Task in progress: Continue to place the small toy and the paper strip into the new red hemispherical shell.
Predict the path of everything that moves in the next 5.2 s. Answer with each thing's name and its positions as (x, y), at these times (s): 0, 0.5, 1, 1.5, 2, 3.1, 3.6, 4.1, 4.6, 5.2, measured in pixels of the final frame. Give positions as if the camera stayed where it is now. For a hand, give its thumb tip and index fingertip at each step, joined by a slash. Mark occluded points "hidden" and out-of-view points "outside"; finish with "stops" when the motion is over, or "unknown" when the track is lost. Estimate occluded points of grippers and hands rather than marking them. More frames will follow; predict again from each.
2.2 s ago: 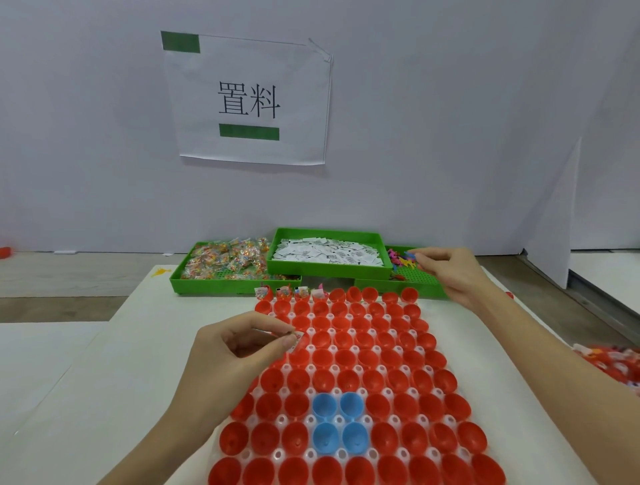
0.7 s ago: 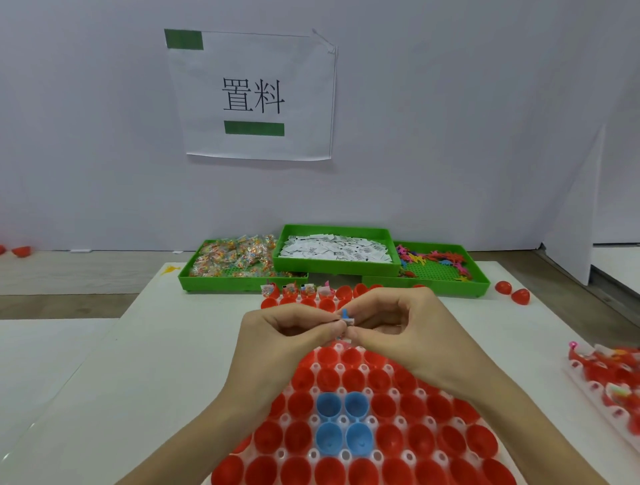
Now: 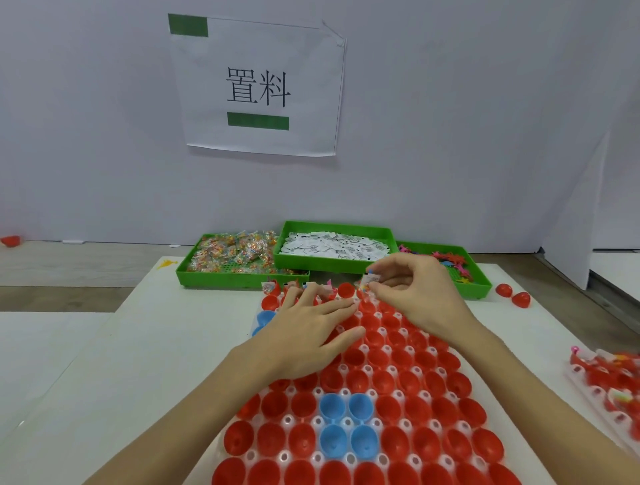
clear toy packet with paper slip: (369, 283) (345, 288) stops
small blue plastic toy: (370, 272) (347, 281) (345, 284) stops
clear toy packet: hidden hidden hidden hidden hidden (253, 262) (262, 280) (276, 300) stops
left hand: (361, 327)/(358, 303) (361, 329)/(358, 301) (361, 332)/(358, 302) (360, 334)/(357, 302) (349, 305)/(354, 298) (252, 265)/(242, 274) (266, 284)/(260, 277) (272, 304)/(271, 303) (268, 300)/(267, 297) (272, 302)/(272, 299)
right hand: (369, 284)/(368, 273) (349, 284)/(345, 278) (345, 283)/(343, 280) (348, 285)/(345, 284) (397, 271)/(386, 275) (419, 281)/(406, 282) (416, 282)/(405, 280) (365, 239)/(362, 242) (355, 254)/(362, 251) (369, 253)/(379, 252)

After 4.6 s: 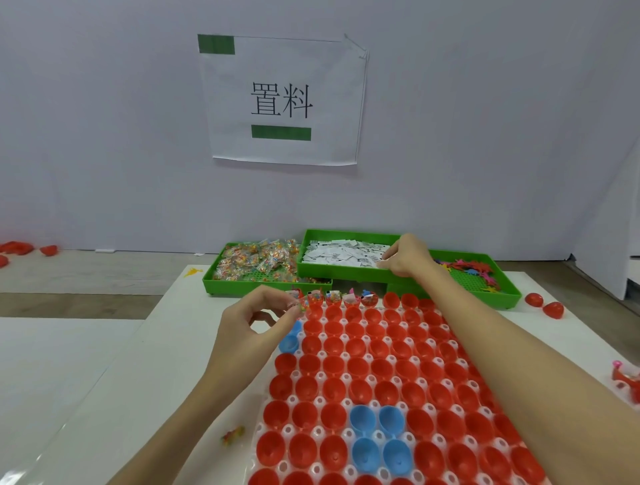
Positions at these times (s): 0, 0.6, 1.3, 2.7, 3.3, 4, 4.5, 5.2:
clear toy packet: (302, 307) (303, 312) (331, 322) (332, 323) (350, 326) (383, 354) (415, 331) (398, 289)
white paper slip: (384, 263) (391, 262) (382, 290) (322, 320) (343, 321) (372, 346) (414, 327) (400, 285)
small red plastic toy: hidden hidden hidden (435, 276) (450, 250) (382, 341) (412, 319) hidden
left hand: (295, 309)/(294, 307) (299, 311)/(300, 308) (329, 323)/(326, 317) (326, 328)/(328, 313) (339, 329)/(342, 312) (374, 356)/(373, 329) (415, 328)/(413, 313) (409, 337)/(402, 321)
right hand: (377, 262)/(384, 259) (392, 261)/(401, 260) (383, 283)/(383, 274) (432, 284)/(439, 281) (454, 250)/(450, 252) (386, 338)/(376, 337) (411, 339)/(413, 330) (394, 289)/(402, 287)

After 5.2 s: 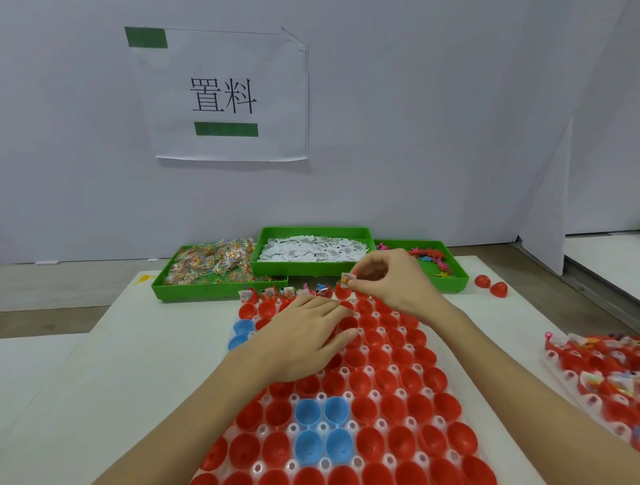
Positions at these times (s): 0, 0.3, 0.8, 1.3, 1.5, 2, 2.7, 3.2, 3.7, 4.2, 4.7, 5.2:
clear toy packet: (346, 281) (341, 292) stops
white paper slip: (348, 277) (342, 289) hidden hidden hidden hidden hidden hidden hidden hidden hidden hidden
clear toy packet: hidden hidden hidden hidden hidden hidden hidden (216, 266) (243, 317) (224, 312) (249, 312) (287, 335)
white paper slip: hidden hidden hidden hidden hidden hidden hidden hidden hidden (361, 256) (368, 240) (323, 321)
left hand: (355, 328)/(353, 312) (350, 331)/(352, 309) (350, 328)/(353, 305) (350, 326)/(354, 305) (353, 331)/(355, 304) (348, 317)/(350, 300) (227, 286)/(234, 286) (220, 278)/(219, 280) (233, 310)/(241, 311) (214, 304)/(230, 299) (246, 320)/(245, 299) (280, 343)/(280, 329)
right hand: (343, 281)/(350, 278) (341, 291)/(342, 289) (342, 288)/(341, 288) (345, 289)/(344, 288) (346, 290)/(342, 287) (334, 271)/(340, 272) (379, 268)/(370, 277) (383, 269)/(374, 278) (376, 256)/(363, 254) (358, 260)/(362, 257) (373, 233)/(378, 236) (328, 314)/(324, 309)

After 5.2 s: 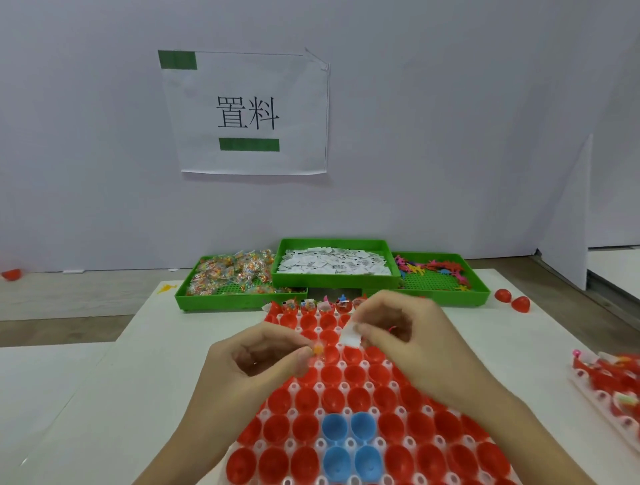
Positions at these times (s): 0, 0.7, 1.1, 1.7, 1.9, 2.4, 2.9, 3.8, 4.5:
clear toy packet: (317, 349) (322, 363) (305, 346) (304, 351) (306, 348) (332, 370) (339, 364) (385, 296) (380, 306)
white paper slip: (351, 336) (320, 368) (297, 349) (299, 353) (303, 352) (330, 375) (337, 356) (388, 292) hidden
small green plastic toy: hidden hidden hidden (404, 274) (411, 267) (331, 347) (341, 351) hidden hidden
left hand: (311, 357)/(310, 343) (318, 366)/(316, 353) (299, 351)/(296, 336) (303, 353)/(299, 341) (302, 352)/(298, 340) (327, 375)/(321, 360) (335, 367)/(335, 346) (401, 340)/(388, 326) (394, 339)/(392, 323)
right hand: (355, 329)/(351, 324) (330, 343)/(320, 350) (424, 267)/(412, 268) (404, 275)/(406, 273) (414, 259)/(416, 260) (338, 345)/(334, 339) (339, 368)/(338, 354) (384, 294)/(385, 291) (379, 303)/(378, 301)

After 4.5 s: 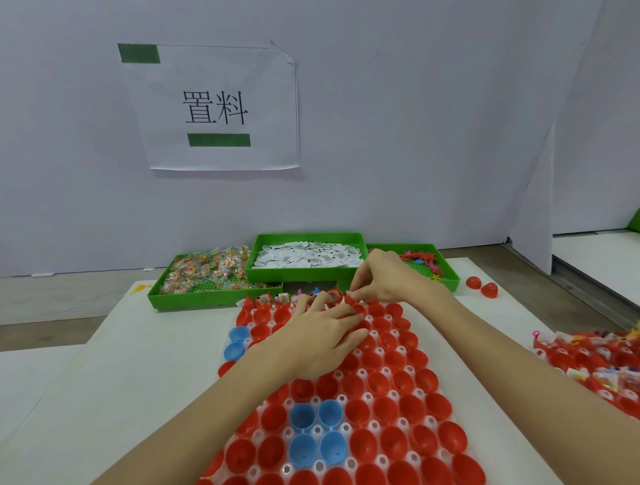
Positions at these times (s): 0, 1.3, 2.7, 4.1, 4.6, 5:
clear toy packet: hidden hidden (217, 334) (231, 335) (267, 355) (277, 368)
white paper slip: hidden hidden hidden (356, 253) (295, 336) (285, 364)
left hand: (364, 328)/(364, 314) (270, 279)/(282, 267) (218, 330)/(203, 336) (233, 340)/(237, 325) (263, 367)/(262, 353) (271, 380)/(270, 361)
right hand: (352, 294)/(351, 293) (399, 274)/(385, 273) (360, 260)/(350, 246) (355, 250)/(361, 251) (287, 347)/(289, 343) (289, 377)/(276, 370)

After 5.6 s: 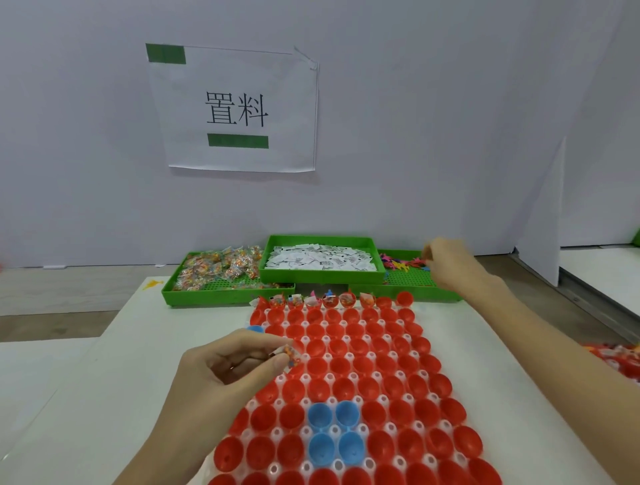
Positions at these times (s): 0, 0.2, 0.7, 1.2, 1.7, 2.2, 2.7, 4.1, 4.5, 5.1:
clear toy packet: (291, 357) (286, 350) (288, 357) (288, 358) (297, 363) (315, 371) (406, 300) (382, 302) stops
white paper slip: (283, 352) (277, 348) (279, 352) (280, 354) (289, 359) (309, 365) (405, 294) hidden hidden hidden
small red plastic toy: hidden hidden (442, 276) (425, 265) (368, 282) (311, 359) hidden hidden hidden hidden
left hand: (286, 366)/(287, 343) (282, 361)/(284, 342) (285, 364)/(286, 343) (286, 366)/(287, 346) (295, 372)/(292, 350) (313, 380)/(309, 352) (391, 328)/(390, 317) (404, 340)/(395, 316) stops
right hand: (435, 264)/(427, 264) (444, 280)/(451, 281) (443, 283)/(448, 274) (428, 263)/(427, 267) (375, 287)/(368, 275) (328, 366)/(313, 356) (406, 300)/(403, 283) (373, 300)/(379, 289) (383, 298)/(383, 288) (385, 296)/(386, 293)

